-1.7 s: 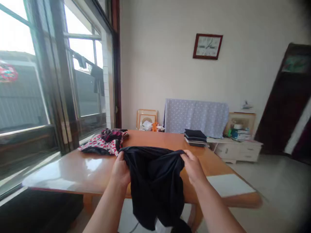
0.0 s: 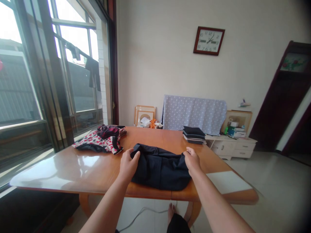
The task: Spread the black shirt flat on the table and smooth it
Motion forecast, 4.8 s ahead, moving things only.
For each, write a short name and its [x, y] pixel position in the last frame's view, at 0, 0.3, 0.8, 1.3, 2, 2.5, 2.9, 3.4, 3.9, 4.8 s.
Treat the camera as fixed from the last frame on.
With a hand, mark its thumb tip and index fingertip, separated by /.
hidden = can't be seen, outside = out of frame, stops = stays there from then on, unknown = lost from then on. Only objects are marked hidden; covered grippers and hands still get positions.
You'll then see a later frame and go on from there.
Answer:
black shirt: [160, 168] [159, 166] [160, 166] [157, 169] [156, 168] [153, 164] stops
left hand: [142, 155]/[139, 152] [158, 190]/[157, 175] [155, 167]/[156, 167] [143, 149]/[151, 151] [145, 157]/[141, 155] [156, 161]/[163, 167] [157, 162]/[164, 162] [164, 173]/[164, 170] [166, 176]/[165, 178] [166, 175]/[170, 175]
right hand: [184, 152]/[186, 148] [170, 179]/[167, 168] [173, 155]/[172, 159] [170, 154]/[168, 159] [171, 157]/[171, 158] [165, 174]/[165, 175] [169, 178]/[166, 179] [168, 176]/[165, 177] [165, 167]/[163, 167] [166, 165]/[165, 167]

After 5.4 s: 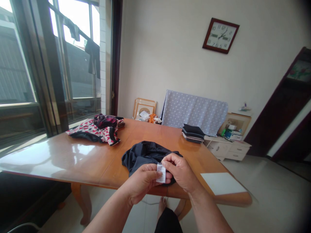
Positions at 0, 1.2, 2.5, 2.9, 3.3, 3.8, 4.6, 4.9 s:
left hand: [166, 175]/[169, 174] [163, 177]/[168, 175] [163, 177]/[168, 175] [166, 179]/[170, 174] stops

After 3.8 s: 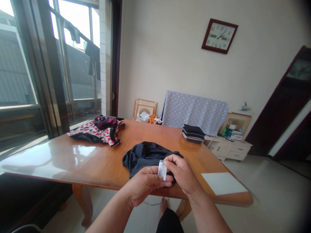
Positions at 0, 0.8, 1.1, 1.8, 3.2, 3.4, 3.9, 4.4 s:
left hand: [168, 179]/[172, 176] [168, 181]/[172, 176] [166, 181]/[171, 176] [162, 170]/[161, 172] [161, 168]/[158, 173] [162, 169]/[159, 173] [164, 170]/[160, 175] [164, 172]/[160, 175]

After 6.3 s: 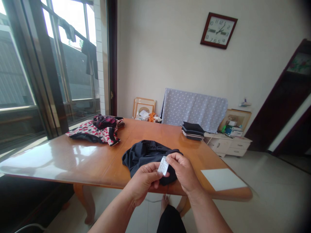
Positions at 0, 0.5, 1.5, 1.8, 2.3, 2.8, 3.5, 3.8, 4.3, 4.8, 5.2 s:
left hand: [164, 175]/[168, 171] [165, 175]/[168, 169] [165, 177]/[168, 171] [164, 177]/[168, 171] [164, 177]/[168, 173] [161, 167]/[159, 175] [153, 159]/[159, 170] [160, 164]/[161, 163] [160, 166]/[159, 170] [157, 163]/[156, 162] [152, 173]/[154, 164]
right hand: [169, 157]/[168, 162] [169, 157]/[168, 162] [169, 157]/[168, 162] [169, 157]/[168, 163] [169, 158]/[168, 163] [168, 159]/[167, 165] [168, 157]/[167, 167] [169, 156]/[168, 166] [170, 155]/[168, 164] [175, 153]/[170, 159] [173, 156]/[169, 157]

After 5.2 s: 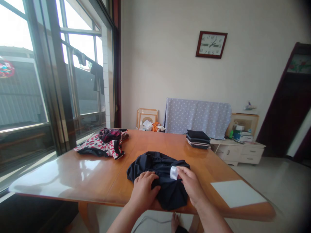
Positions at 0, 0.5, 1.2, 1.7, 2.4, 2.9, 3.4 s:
black shirt: [159, 176] [158, 171] [156, 173] [157, 175] [157, 173] [156, 180] [152, 183]
left hand: [158, 188]/[159, 178] [142, 162]/[139, 169] [139, 166]/[139, 175] [139, 168]/[138, 164] [151, 188]/[157, 180] [150, 167]/[152, 177] [136, 159]/[145, 161]
right hand: [178, 168]/[174, 169] [174, 174]/[174, 169] [171, 182]/[168, 186] [173, 178]/[175, 188] [178, 170]/[182, 180] [164, 187]/[165, 197] [169, 183]/[174, 163]

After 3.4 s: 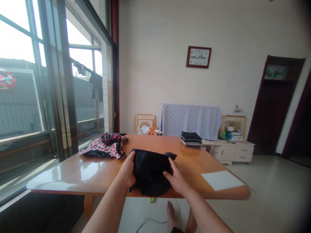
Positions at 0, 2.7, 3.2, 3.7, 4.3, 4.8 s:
black shirt: [152, 172] [156, 171] [157, 173] stops
left hand: [138, 153]/[146, 155] [138, 145]/[139, 145] [123, 150]/[122, 151] [146, 157]/[144, 153] [155, 165]/[153, 166] [150, 150]/[150, 153]
right hand: [165, 172]/[169, 157] [176, 157]/[175, 160] [195, 159]/[197, 161] [189, 158]/[191, 157] [172, 166]/[171, 164] [170, 169]/[169, 166]

